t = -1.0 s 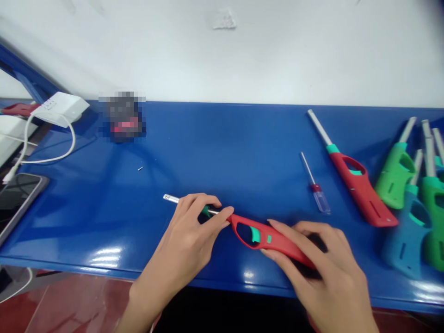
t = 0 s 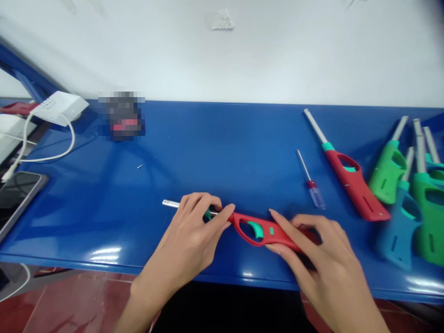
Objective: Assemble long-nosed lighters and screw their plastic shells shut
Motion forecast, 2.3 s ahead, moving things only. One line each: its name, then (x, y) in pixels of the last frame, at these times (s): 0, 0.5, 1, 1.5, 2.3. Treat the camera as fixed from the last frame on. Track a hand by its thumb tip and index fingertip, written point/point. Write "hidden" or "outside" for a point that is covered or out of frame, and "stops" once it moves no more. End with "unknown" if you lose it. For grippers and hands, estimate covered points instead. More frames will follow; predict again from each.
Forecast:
left hand: (223, 218)/(237, 207) (223, 226)/(245, 212) (239, 233)/(245, 216) (242, 233)/(247, 221) (250, 241)/(259, 227)
right hand: (275, 241)/(273, 211) (275, 242)/(272, 210) (279, 242)/(274, 213) (299, 242)/(285, 225) (287, 253)/(289, 243)

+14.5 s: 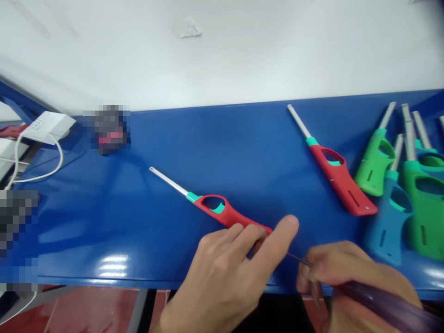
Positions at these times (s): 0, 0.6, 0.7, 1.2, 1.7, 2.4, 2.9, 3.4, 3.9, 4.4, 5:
red long-nosed lighter: (219, 208) (219, 208) (216, 208) (209, 213) stops
purple-handled screwdriver: hidden (351, 276) (350, 276) (355, 281) (345, 267) (348, 270) (347, 265) (348, 265) (347, 263) (338, 252) (322, 244)
left hand: (265, 244)/(291, 220) (261, 241)/(290, 217) (259, 238)/(285, 216) (266, 235)/(272, 223) (267, 235)/(273, 223) (266, 235)/(273, 225) (265, 235)/(273, 224) (265, 236)/(271, 225) (266, 237)/(272, 225) (266, 237)/(272, 225) (266, 236)/(271, 230)

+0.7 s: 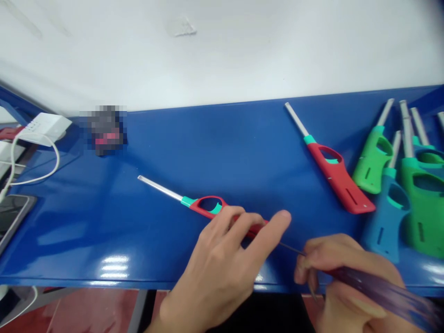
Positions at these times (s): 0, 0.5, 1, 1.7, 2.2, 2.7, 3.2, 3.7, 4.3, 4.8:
red long-nosed lighter: (214, 208) (207, 214) stops
purple-handled screwdriver: (347, 275) (352, 280) (342, 266) (345, 269) (344, 264) (345, 264) (344, 262) (335, 251) (319, 243) (308, 241)
left hand: (257, 238)/(283, 215) (264, 234)/(270, 222) (265, 234)/(272, 222) (264, 235)/(271, 224) (263, 234)/(271, 224) (264, 236)/(270, 224) stops
right hand: (334, 270)/(306, 267) (343, 278)/(316, 273) (327, 262)/(306, 259) (332, 264)/(308, 260) (337, 266)/(314, 257) (338, 261)/(314, 255) (333, 256)/(310, 255) (320, 242)/(300, 247) (301, 232)/(284, 245) (282, 231)/(274, 237)

